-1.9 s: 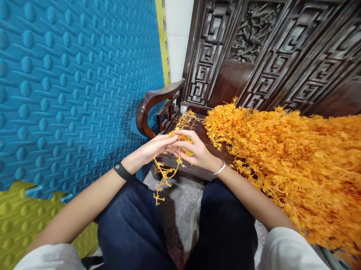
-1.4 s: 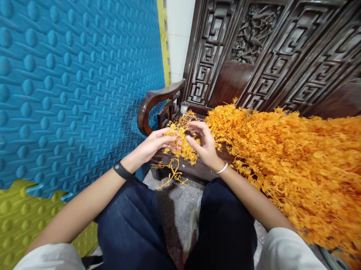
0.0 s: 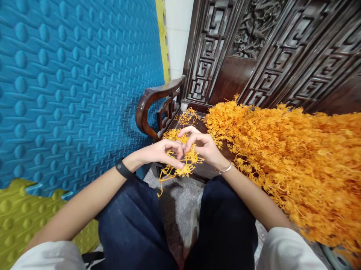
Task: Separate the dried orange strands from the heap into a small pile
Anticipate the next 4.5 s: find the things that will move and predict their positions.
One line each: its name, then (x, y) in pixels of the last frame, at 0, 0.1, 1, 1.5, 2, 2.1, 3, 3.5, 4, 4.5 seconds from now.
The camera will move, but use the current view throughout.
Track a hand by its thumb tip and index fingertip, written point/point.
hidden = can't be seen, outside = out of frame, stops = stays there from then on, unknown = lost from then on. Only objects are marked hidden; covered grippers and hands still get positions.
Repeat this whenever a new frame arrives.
branched orange strand: (172, 167) (170, 167) (166, 160) (161, 170) (169, 167) (171, 165) (182, 158) (179, 157) (171, 159) (170, 159)
left hand: (183, 168)/(179, 163) (184, 169)/(181, 164) (183, 146)/(181, 140) (185, 140)/(182, 143) (185, 132)/(181, 138) (185, 131)/(180, 138) (189, 121)/(187, 120) (187, 127)/(184, 134) (183, 129)/(180, 135) (178, 129)/(176, 135)
right hand: (185, 148)/(187, 153) (184, 148)/(187, 153) (183, 141)/(186, 139) (183, 134)/(186, 138) (186, 125)/(187, 132) (186, 124)/(187, 131) (191, 119)/(191, 124) (187, 119)/(186, 123) (195, 127)/(194, 126) (191, 127)/(188, 130)

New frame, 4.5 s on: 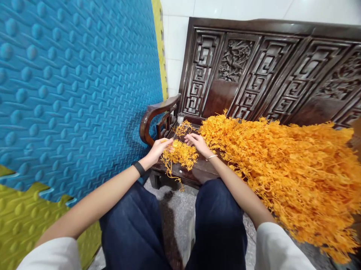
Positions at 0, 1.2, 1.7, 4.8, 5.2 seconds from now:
branched orange strand: (169, 165) (166, 171) (166, 168) (161, 173) (161, 162)
left hand: (175, 139)/(173, 144) (183, 149)/(179, 154) (181, 144)/(180, 149) (173, 142)/(172, 147) (170, 135)/(169, 139)
right hand: (186, 137)/(184, 140) (182, 147)/(184, 146) (184, 140)/(187, 139) (146, 239)/(146, 239) (182, 173)/(175, 170)

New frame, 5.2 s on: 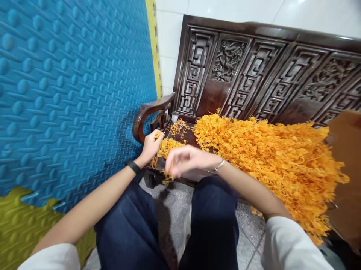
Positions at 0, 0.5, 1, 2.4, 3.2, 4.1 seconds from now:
branched orange strand: (156, 161) (158, 165) (169, 163) (156, 157) (155, 159) (159, 158)
left hand: (165, 134)/(164, 138) (164, 137)/(160, 141) (179, 138)/(178, 143) (181, 140)/(176, 145) (174, 138)/(173, 141) (176, 137)/(171, 141)
right hand: (177, 171)/(170, 169) (180, 136)/(180, 134) (185, 131)/(182, 132) (181, 137)/(183, 139) (192, 140)/(197, 139) (183, 123)/(180, 125)

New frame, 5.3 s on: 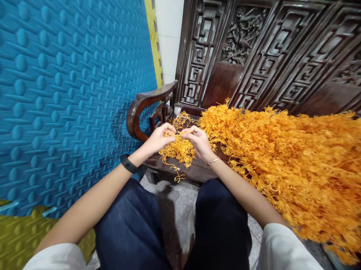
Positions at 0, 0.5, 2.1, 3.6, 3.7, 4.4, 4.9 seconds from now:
left hand: (176, 139)/(175, 134) (181, 137)/(176, 141) (182, 147)/(184, 149) unknown
right hand: (182, 135)/(187, 136) (179, 138)/(179, 134) (204, 122)/(205, 125) (164, 164)/(160, 140) (168, 156)/(165, 137) (171, 146)/(170, 149) (171, 148)/(170, 152)

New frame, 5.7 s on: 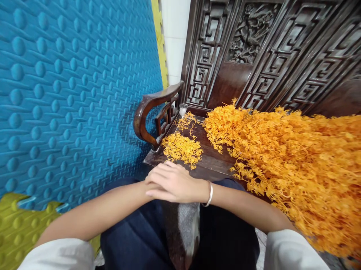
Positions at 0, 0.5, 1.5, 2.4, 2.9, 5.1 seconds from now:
right hand: (149, 192)/(149, 184) (177, 157)/(166, 136) (173, 159)/(169, 155) (173, 155)/(174, 147) (186, 136)/(191, 136) (184, 158)/(182, 157)

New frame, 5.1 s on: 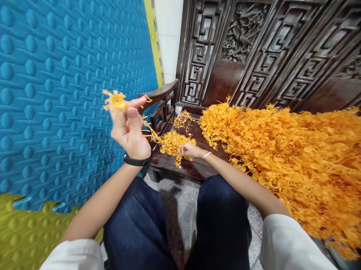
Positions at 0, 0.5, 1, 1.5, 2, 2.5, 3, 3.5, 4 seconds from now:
branched orange strand: hidden (157, 165) (149, 165) (152, 171) (156, 171) (156, 167) (155, 166) (157, 167) (159, 165)
right hand: (180, 156)/(178, 155) (177, 153)/(176, 151) (181, 159)/(180, 159) (174, 142)/(172, 147) (174, 143)/(179, 141) (175, 142)/(179, 139) (176, 140)/(177, 137) (179, 140)/(180, 134) (180, 138)/(184, 131)

